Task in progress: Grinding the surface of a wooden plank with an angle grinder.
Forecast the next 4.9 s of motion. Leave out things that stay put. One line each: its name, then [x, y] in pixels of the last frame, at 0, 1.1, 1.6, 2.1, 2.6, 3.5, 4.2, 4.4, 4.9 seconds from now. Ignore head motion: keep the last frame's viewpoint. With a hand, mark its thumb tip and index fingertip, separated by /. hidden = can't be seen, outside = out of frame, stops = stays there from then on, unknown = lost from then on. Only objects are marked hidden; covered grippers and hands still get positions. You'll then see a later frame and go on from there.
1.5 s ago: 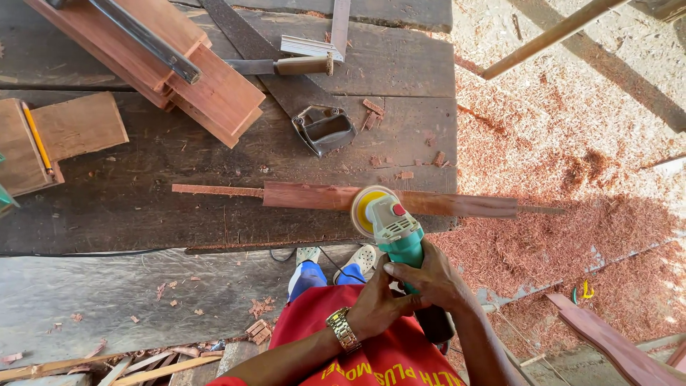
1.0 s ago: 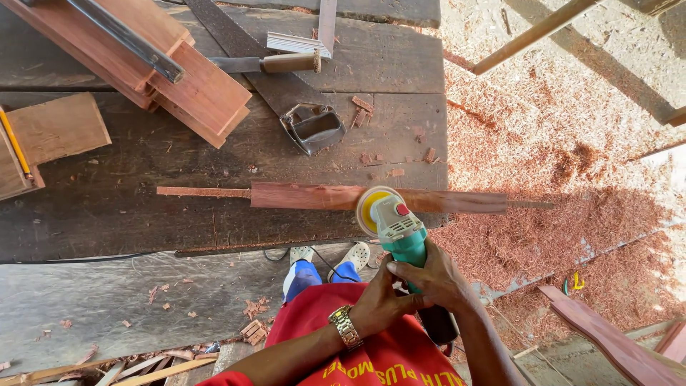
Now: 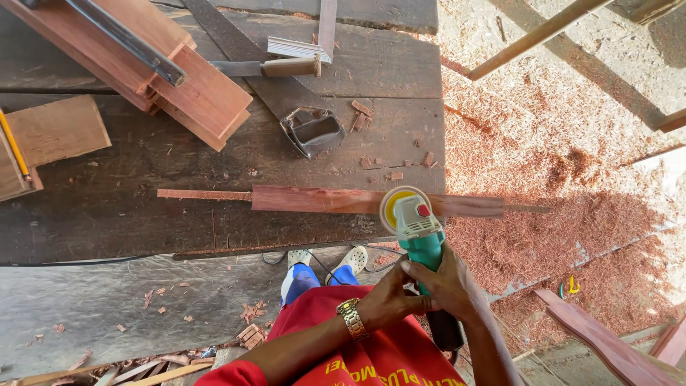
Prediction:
green angle grinder with yellow disc: [421, 238] [346, 235] [369, 237] [384, 239] [334, 236] [373, 240] [397, 240] [401, 240] [373, 233]
left hand: [434, 305]/[429, 266] [376, 295]/[362, 249] [396, 299]/[380, 248] [408, 304]/[393, 254] [370, 296]/[351, 245] [402, 299]/[383, 252] [422, 300]/[405, 254] [426, 302]/[411, 254] [400, 297]/[384, 248]
right hand: [407, 264]/[421, 245] [340, 268]/[350, 234] [360, 271]/[371, 244] [373, 270]/[384, 247] [332, 273]/[340, 232] [364, 272]/[371, 246] [386, 269]/[395, 251] [392, 268]/[400, 250] [363, 265]/[373, 238]

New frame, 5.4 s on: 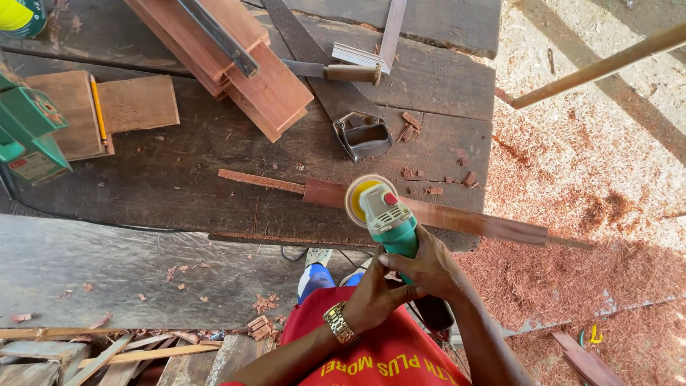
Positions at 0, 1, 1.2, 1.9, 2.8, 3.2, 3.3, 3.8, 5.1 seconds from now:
green angle grinder with yellow disc: [394, 227] [433, 238] [438, 241] [449, 242] [398, 230] [400, 229] [405, 230] [428, 232] [462, 241]
left hand: [420, 288]/[407, 242] [454, 300]/[440, 252] [459, 302]/[444, 252] [466, 308]/[461, 258] [422, 292]/[409, 244] [424, 291]/[412, 243] [428, 291]/[415, 242] [445, 292]/[433, 245] [476, 304]/[473, 261]
right hand: [385, 260]/[396, 229] [420, 267]/[427, 245] [425, 269]/[435, 251] [435, 266]/[449, 253] [388, 259]/[400, 232] [391, 259]/[402, 232] [394, 260]/[405, 233] [413, 259]/[421, 239] [445, 261]/[462, 249]

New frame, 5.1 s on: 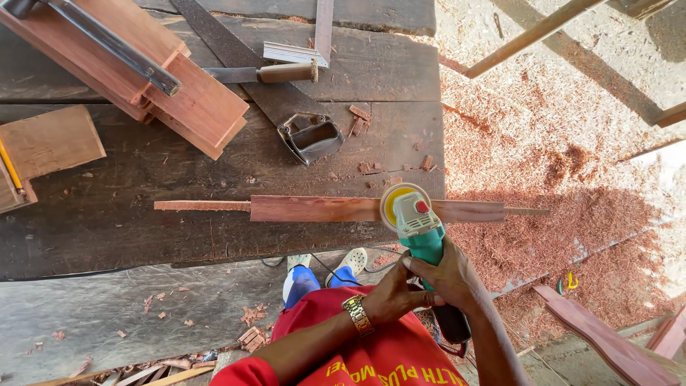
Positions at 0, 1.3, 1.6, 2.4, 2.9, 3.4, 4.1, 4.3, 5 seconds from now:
green angle grinder with yellow disc: [422, 236] [342, 252] [344, 253] [392, 246] [408, 247] [426, 249] [456, 254] [469, 253] [447, 244]
left hand: [441, 302]/[435, 255] [369, 318]/[357, 268] [371, 317]/[358, 266] [413, 311]/[400, 259] [429, 313]/[418, 263] [441, 315]/[441, 271] [465, 321]/[471, 280] [471, 318]/[478, 276] [455, 308]/[462, 266]
right hand: [408, 260]/[425, 242] [335, 288]/[350, 253] [337, 288]/[350, 254] [381, 276]/[390, 255] [396, 277]/[412, 259] [411, 277]/[430, 252] [439, 279]/[462, 261] [448, 275]/[471, 261] [431, 268]/[452, 251]

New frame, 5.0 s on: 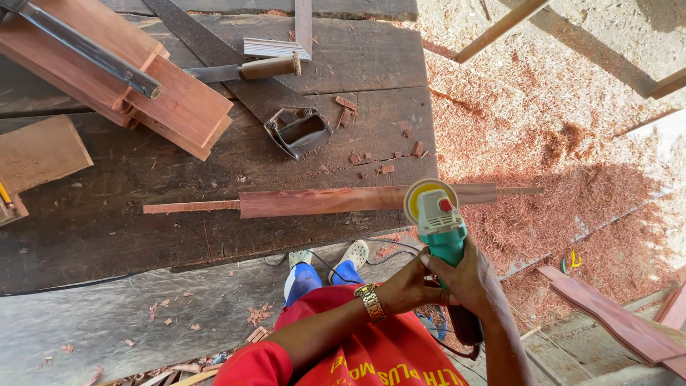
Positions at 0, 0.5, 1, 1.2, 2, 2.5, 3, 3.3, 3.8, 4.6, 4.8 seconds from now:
green angle grinder with yellow disc: [443, 234] [429, 232] [417, 235] [410, 234] [369, 238] [334, 249] [353, 254] [369, 250] [394, 245] [424, 237] [432, 235]
left hand: [454, 298]/[458, 255] [442, 298]/[441, 255] [435, 300]/[428, 251] [430, 300]/[419, 250] [396, 305]/[380, 252] [366, 310]/[353, 261] [381, 316]/[368, 266] [395, 314]/[382, 263] [419, 310]/[406, 256] [443, 303]/[438, 258] [449, 301]/[447, 254]
right hand: [427, 259]/[448, 241] [413, 258]/[432, 237] [405, 260]/[418, 243] [398, 261]/[409, 246] [358, 273]/[369, 242] [328, 285]/[342, 241] [345, 290]/[356, 252] [361, 283]/[373, 254] [383, 276]/[396, 250] [410, 266]/[429, 240] [418, 263]/[442, 238]

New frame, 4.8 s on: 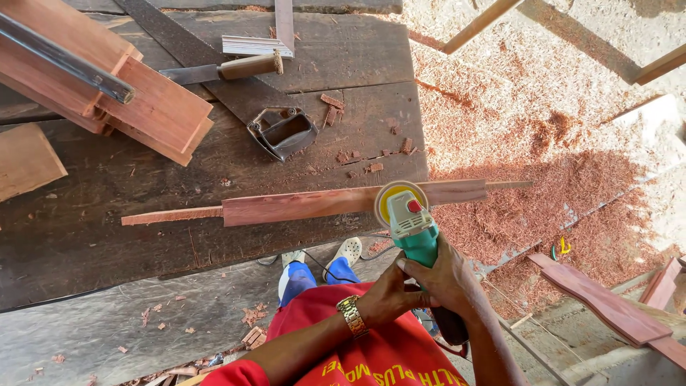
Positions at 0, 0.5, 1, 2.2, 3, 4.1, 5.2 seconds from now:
green angle grinder with yellow disc: [416, 234] [436, 234] [465, 234] [432, 237] [408, 233] [352, 236] [397, 224]
left hand: [433, 300]/[431, 253] [450, 300]/[449, 258] [475, 300]/[477, 258] [447, 304]/[448, 259] [424, 298]/[421, 255] [377, 298]/[362, 248] [419, 286]/[408, 240]
right hand: [402, 263]/[426, 236] [421, 261]/[445, 237] [447, 259]/[467, 245] [418, 264]/[439, 242] [394, 259]/[412, 240] [342, 271]/[357, 241] [383, 251]/[400, 234]

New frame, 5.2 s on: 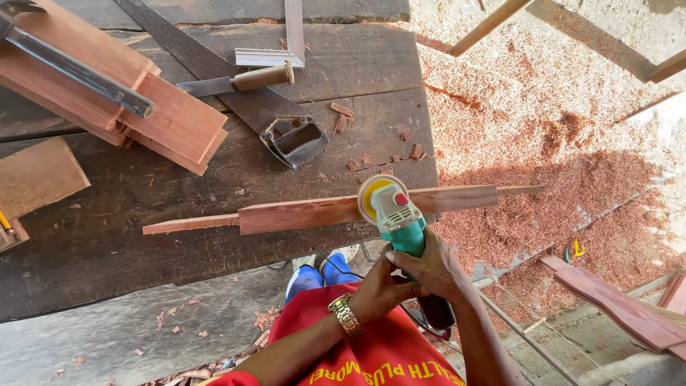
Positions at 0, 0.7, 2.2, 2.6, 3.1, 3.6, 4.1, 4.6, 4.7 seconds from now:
green angle grinder with yellow disc: [403, 228] [420, 229] [498, 231] [495, 227] [476, 224] [458, 227] [432, 230] [413, 230] [411, 231]
left hand: [426, 291]/[415, 245] [436, 293]/[434, 253] [509, 295]/[500, 251] [512, 291]/[499, 249] [497, 288]/[488, 246] [480, 291]/[472, 251] [453, 294]/[450, 251] [432, 292]/[429, 253] [431, 292]/[426, 253]
right hand: [390, 256]/[406, 238] [405, 256]/[426, 231] [482, 253]/[488, 242] [483, 249]/[487, 239] [464, 248]/[474, 233] [444, 252]/[460, 230] [418, 255]/[440, 230] [399, 255]/[420, 232] [397, 255]/[417, 232]

